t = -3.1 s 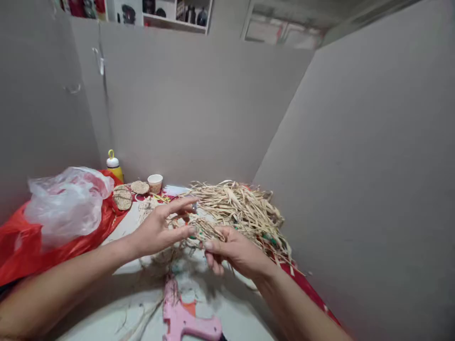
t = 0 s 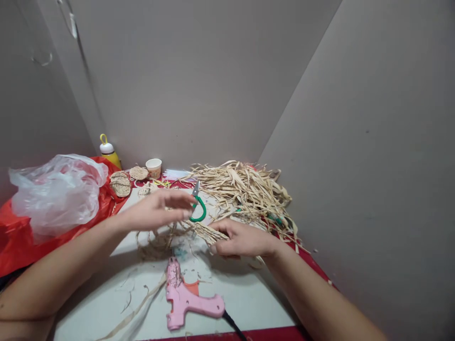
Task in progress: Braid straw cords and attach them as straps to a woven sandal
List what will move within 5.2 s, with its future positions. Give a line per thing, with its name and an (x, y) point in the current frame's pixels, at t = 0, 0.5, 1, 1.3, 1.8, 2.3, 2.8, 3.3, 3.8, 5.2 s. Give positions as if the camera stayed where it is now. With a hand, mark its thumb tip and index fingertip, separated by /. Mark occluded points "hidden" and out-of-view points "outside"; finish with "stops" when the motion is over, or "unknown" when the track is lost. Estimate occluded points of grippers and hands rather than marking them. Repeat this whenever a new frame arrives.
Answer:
braided straw cord, partly coiled: (209, 235) (203, 196) (213, 212) (218, 208) (216, 213) (220, 226) (203, 222) (201, 213) (198, 219) (208, 220)
left hand: (188, 213)/(195, 205) (191, 202)/(186, 200) (195, 225)/(192, 217) (200, 230)/(196, 218) (191, 225)/(191, 231) (178, 210)/(178, 212) (199, 223)/(194, 219) (200, 223)/(195, 216) (198, 224)/(194, 222) (188, 229)/(195, 217)
right hand: (214, 254)/(217, 252) (213, 206)/(206, 199) (204, 216)/(204, 227) (208, 211)/(206, 223) (209, 215)/(212, 225) (217, 240)/(226, 245) (201, 241)/(206, 238) (198, 230)/(206, 237) (198, 232)/(208, 241) (215, 235)/(228, 239)

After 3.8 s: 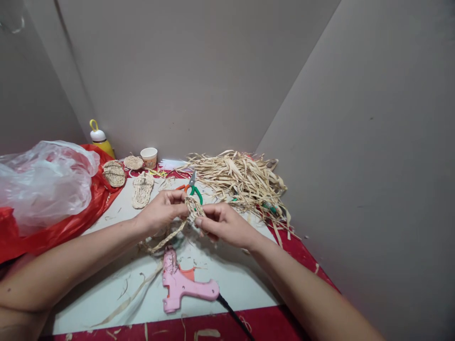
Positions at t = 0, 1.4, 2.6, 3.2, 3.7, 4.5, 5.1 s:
braided straw cord, partly coiled: (194, 208) (204, 209) (204, 204) (204, 202) (201, 209) (206, 196) (203, 194)
left hand: (194, 214)/(190, 211) (184, 218)/(191, 206) (198, 218)/(190, 213) (199, 216)/(191, 210) (194, 224)/(183, 221) (166, 198)/(160, 198) (190, 197)/(188, 192)
right hand: (195, 221)/(204, 230) (212, 223)/(224, 228) (197, 208)/(217, 219) (194, 209)/(214, 216) (187, 222)/(199, 226) (212, 204)/(215, 202) (211, 212)/(214, 204)

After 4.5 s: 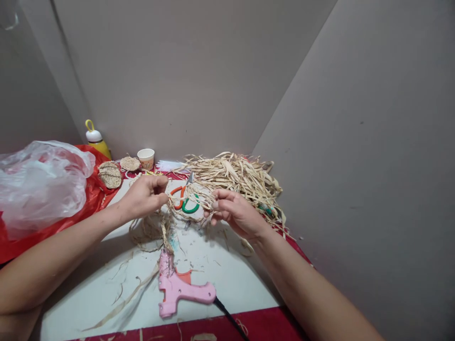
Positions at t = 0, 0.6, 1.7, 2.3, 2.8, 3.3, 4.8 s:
braided straw cord, partly coiled: (203, 198) (200, 195) (194, 214) (199, 199) (200, 216) (207, 219) (205, 217)
left hand: (162, 200)/(157, 200) (186, 199)/(185, 194) (178, 219)/(169, 221) (195, 208)/(198, 210) (194, 218)/(190, 226) (195, 223)/(197, 230) (196, 221)/(192, 237)
right hand: (209, 205)/(212, 204) (208, 214)/(211, 206) (199, 215)/(202, 224) (200, 205)/(197, 191) (194, 215)/(193, 226) (198, 217)/(198, 229) (194, 211)/(195, 233)

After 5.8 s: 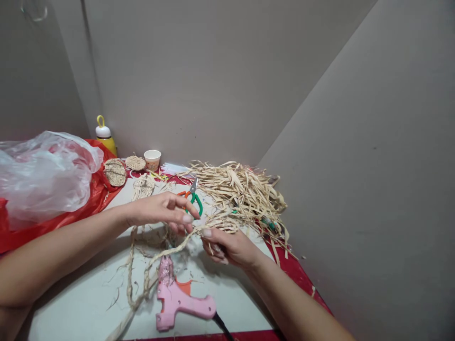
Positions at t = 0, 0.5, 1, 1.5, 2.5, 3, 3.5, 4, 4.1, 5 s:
braided straw cord, partly coiled: (217, 223) (212, 218) (208, 228) (209, 228) (199, 228) (203, 215) (205, 210) (208, 215) (209, 212) (205, 219)
left hand: (193, 224)/(200, 222) (198, 228)/(198, 219) (183, 227)/(184, 226) (169, 212)/(175, 212) (197, 230)/(195, 227) (186, 216)/(186, 215) (180, 200)/(180, 198) (200, 219)/(202, 212) (202, 219)/(201, 217) (199, 226)/(190, 224)
right hand: (204, 231)/(219, 250) (202, 216)/(210, 243) (202, 244)/(220, 252) (218, 251)/(230, 254) (194, 235)/(205, 246) (205, 225)/(200, 215) (226, 208)/(233, 212) (209, 212)/(210, 196) (204, 215)/(206, 199) (199, 223)/(204, 230)

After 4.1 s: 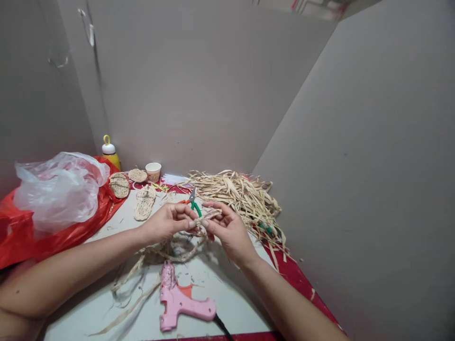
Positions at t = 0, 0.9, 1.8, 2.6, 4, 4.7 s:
braided straw cord, partly coiled: (205, 217) (202, 223) (204, 223) (204, 232) (200, 229) (169, 208)
left hand: (199, 224)/(198, 222) (197, 230)/(189, 229) (201, 236)/(193, 231) (199, 235)/(195, 231) (187, 200)/(180, 208) (158, 202)/(158, 213)
right hand: (201, 220)/(203, 206) (196, 227)/(202, 234) (195, 228)/(201, 234) (195, 240)/(203, 240) (218, 203)/(217, 209) (198, 199)/(210, 210)

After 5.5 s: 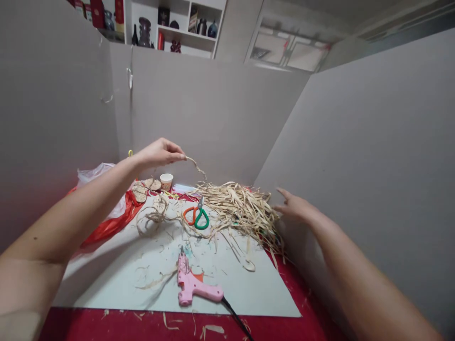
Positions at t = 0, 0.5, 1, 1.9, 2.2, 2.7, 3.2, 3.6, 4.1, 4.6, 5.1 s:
braided straw cord, partly coiled: (196, 166) (231, 144) (195, 162) (214, 172) (195, 189) (222, 233) (223, 236) hidden hidden hidden hidden
woven straw sandal: (159, 207) (159, 207) (159, 207) (159, 207) (159, 207) (159, 207) (159, 207) (159, 207) (163, 206) (174, 197) (201, 218)
left hand: (186, 159)/(185, 163) (199, 160)/(195, 161) (174, 151)/(170, 155) (177, 169)/(175, 177) (197, 188)/(194, 194) (192, 200)/(189, 206) (191, 203)/(189, 203) (172, 189)/(168, 190) (161, 204)/(157, 197) (172, 195)/(167, 193) (199, 217)/(190, 210)
right hand: (264, 198)/(270, 188) (271, 133)/(266, 153) (264, 130)/(269, 125) (265, 149)/(261, 148) (192, 189)/(191, 196) (221, 205)/(221, 184) (206, 206)/(202, 201) (203, 207)/(203, 213) (206, 204)/(210, 207) (211, 200)/(212, 209) (217, 198)/(220, 209)

